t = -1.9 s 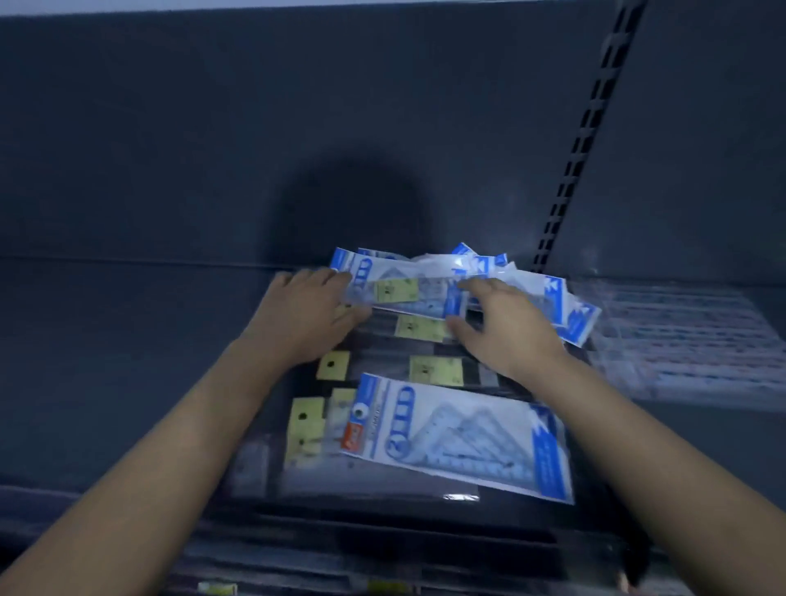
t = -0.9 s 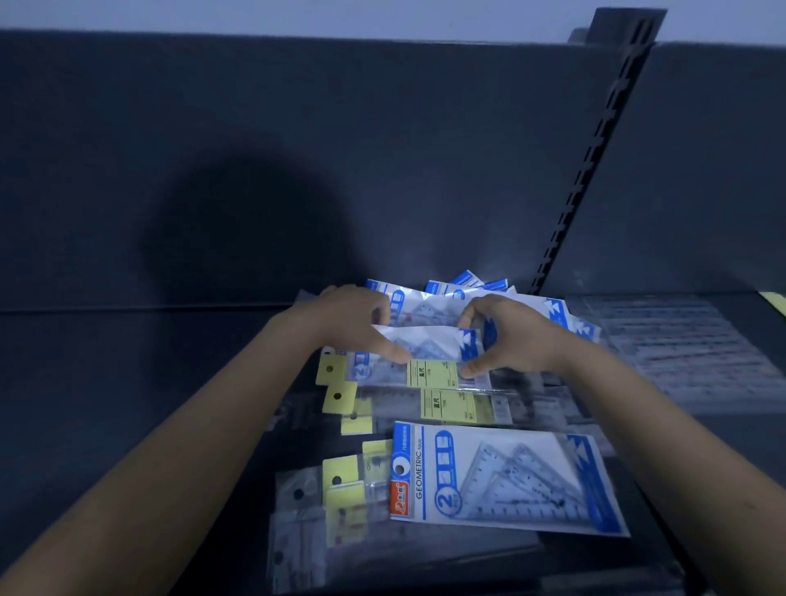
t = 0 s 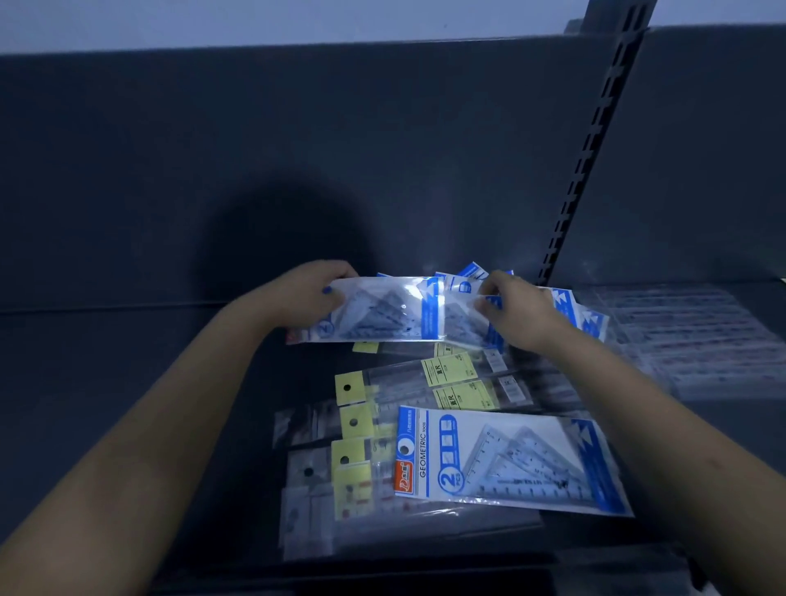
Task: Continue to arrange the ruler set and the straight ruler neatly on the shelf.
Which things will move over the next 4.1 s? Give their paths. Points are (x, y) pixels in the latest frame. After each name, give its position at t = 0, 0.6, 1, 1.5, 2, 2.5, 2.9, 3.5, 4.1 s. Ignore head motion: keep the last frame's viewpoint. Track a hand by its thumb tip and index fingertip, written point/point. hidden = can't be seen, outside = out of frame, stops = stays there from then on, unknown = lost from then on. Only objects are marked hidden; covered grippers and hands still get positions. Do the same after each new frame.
blue and white set-square pack: (368, 310) (317, 326) (402, 286) (638, 333) (713, 350) outside outside outside outside
clear ruler in transparent sleeve: hidden (432, 305) (532, 311) (722, 379) (724, 392) (750, 392) stops
left hand: (337, 295)/(355, 295) (316, 321)/(308, 320) (394, 282)/(391, 273) (627, 320)/(619, 315) (701, 338)/(690, 331) outside outside outside outside
right hand: (475, 295)/(482, 293) (430, 319)/(437, 311) (560, 321)/(561, 311) outside outside outside outside outside outside

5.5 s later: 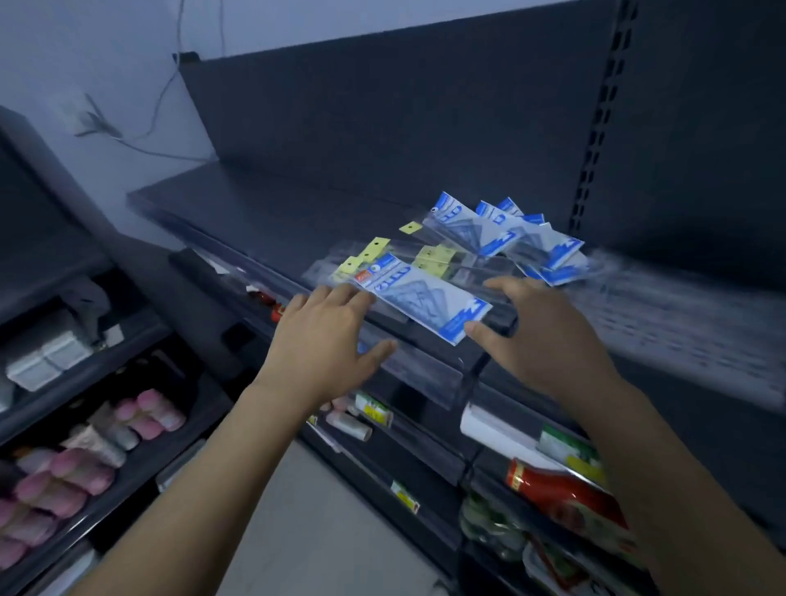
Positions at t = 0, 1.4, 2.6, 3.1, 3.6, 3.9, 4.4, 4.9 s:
blue and white set-square pack: (420, 296) (449, 247) (709, 304) outside outside outside hidden hidden
clear ruler in transparent sleeve: hidden (438, 260) (631, 353) (655, 380) (579, 335) stops
left hand: (398, 340)/(375, 295) (390, 235)/(393, 231) (601, 314)/(614, 310) (667, 364)/(671, 353) (742, 375)/outside outside unknown
right hand: (464, 322)/(483, 276) (470, 265)/(488, 235) outside outside outside outside unknown

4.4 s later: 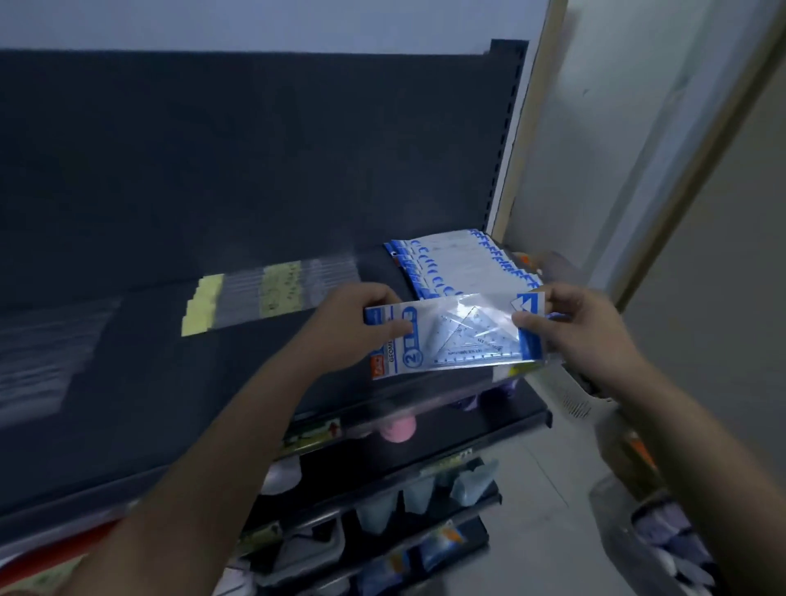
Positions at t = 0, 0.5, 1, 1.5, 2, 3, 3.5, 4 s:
blue and white set-square pack: (454, 334) (501, 319) (506, 326) (521, 325) stops
left hand: (409, 325)/(401, 324) (471, 325)/(462, 300) (478, 312)/(452, 300) (348, 367)/(273, 360) outside outside outside outside
right hand: (513, 312)/(521, 315) (534, 292)/(535, 279) (527, 297)/(513, 266) (401, 362)/(376, 314) outside outside outside outside

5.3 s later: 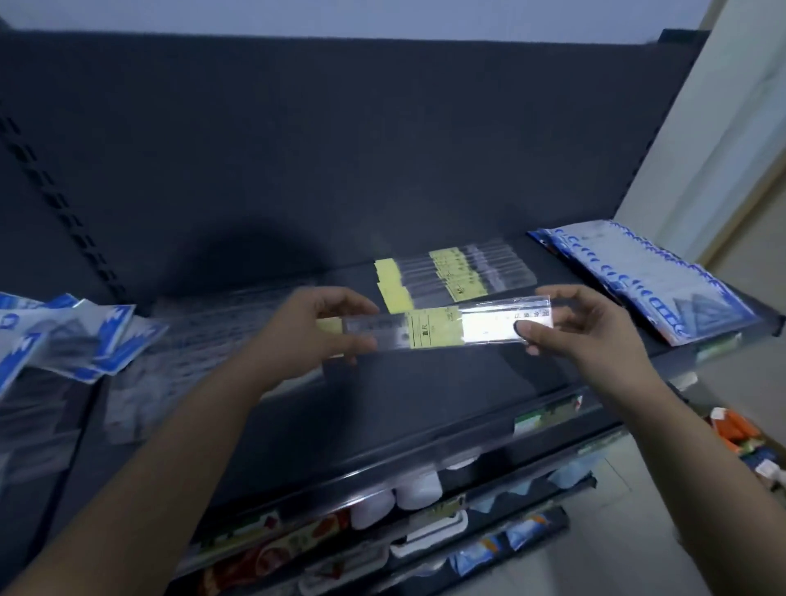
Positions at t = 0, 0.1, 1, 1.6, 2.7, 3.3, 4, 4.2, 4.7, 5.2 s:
clear sleeved rulers with yellow labels: (435, 327) (450, 311) (470, 298) (457, 296) stops
blue and white set-square pack: (18, 350) (18, 350) (18, 350) (18, 350) outside outside outside outside (42, 364) (390, 402)
blue and white set-square pack: (80, 332) (80, 332) (80, 332) (80, 332) (80, 332) (80, 332) (54, 336) (12, 331) (45, 380) (424, 424)
left hand: (375, 346)/(375, 319) (394, 323)/(396, 299) (445, 295)/(439, 276) (100, 448)/(50, 401) outside outside outside outside (16, 340)/(18, 347) (380, 406)/(395, 354)
right hand: (522, 325)/(533, 297) (537, 300)/(547, 285) (522, 265)/(531, 257) (218, 378)/(238, 320) outside/(14, 337) outside (71, 329)/(91, 321) (48, 316)/(44, 320) (74, 349)/(92, 348) (471, 436)/(480, 400)

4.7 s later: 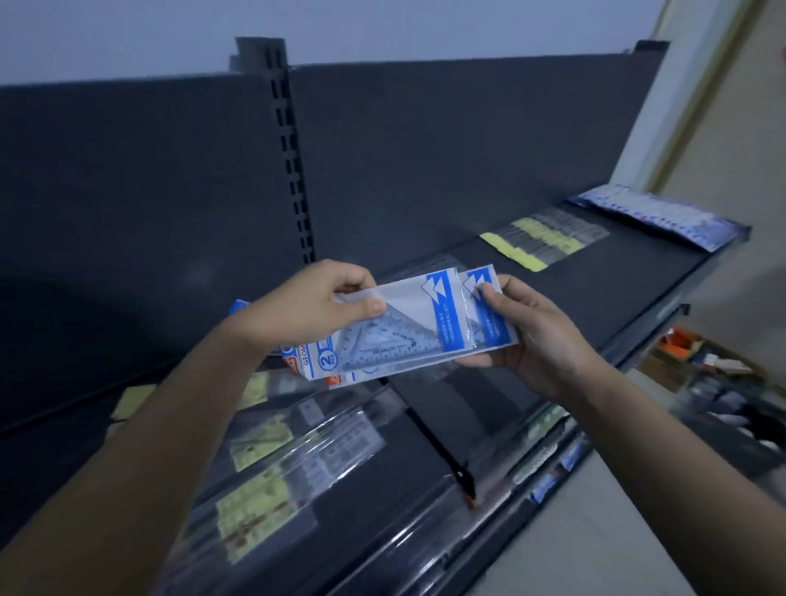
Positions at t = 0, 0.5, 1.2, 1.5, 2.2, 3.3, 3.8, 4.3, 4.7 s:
blue and white set-square pack: (381, 327) (658, 296) (713, 218) (705, 202) (748, 211) (722, 215) (730, 212) (758, 213) hidden
blue and white set-square pack: (430, 324) (666, 301) (724, 220) (713, 204) (697, 220) (673, 222) (677, 221) hidden hidden
left hand: (383, 304)/(376, 312) (635, 297)/(627, 265) (705, 221)/(691, 223) (696, 203)/(692, 204) (718, 231)/(690, 219) (677, 219)/(669, 215) (705, 218)/(652, 208) (710, 258)/(644, 248) (643, 405)/(543, 405)
right hand: (479, 287)/(468, 290) (701, 297)/(689, 280) (761, 207)/(754, 209) (738, 185)/(737, 197) (732, 229)/(704, 199) (699, 220)/(692, 204) (696, 214)/(682, 194) (685, 254)/(647, 224) (619, 349)/(564, 293)

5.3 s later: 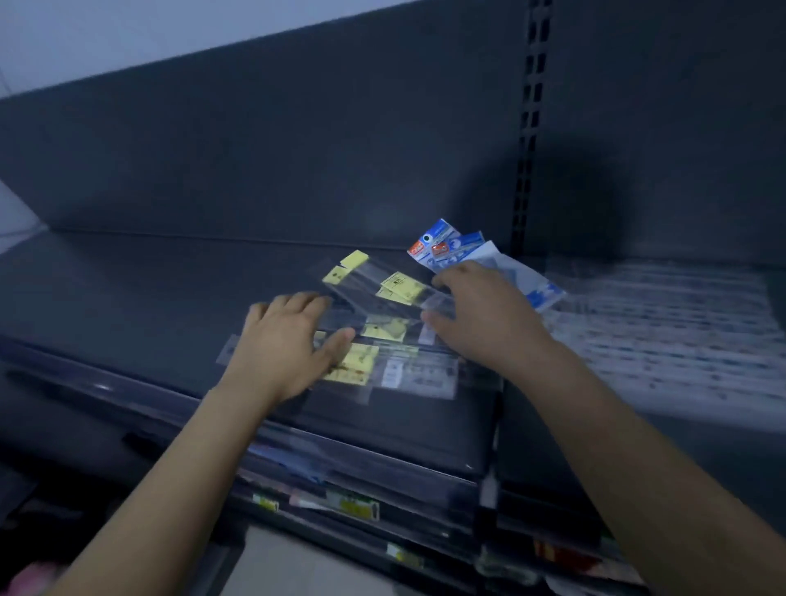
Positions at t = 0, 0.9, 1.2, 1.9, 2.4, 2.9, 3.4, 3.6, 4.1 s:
clear sleeved rulers with yellow labels: (395, 284) (389, 280) (396, 279) (401, 269) (602, 336) outside outside outside outside
clear ruler in transparent sleeve: hidden (357, 305) (357, 305) (343, 292) (490, 369) (685, 421) (750, 435) stops
left hand: (351, 328)/(333, 296) (340, 278)/(341, 273) (341, 306)/(343, 285) (332, 294)/(333, 288) (473, 358)/(483, 347) (647, 407)/(640, 378) (754, 366)/(767, 308) outside outside
right hand: (423, 308)/(436, 284) (393, 290)/(417, 282) (396, 290)/(415, 276) (426, 275)/(414, 268) (666, 351)/(642, 343) outside outside outside outside

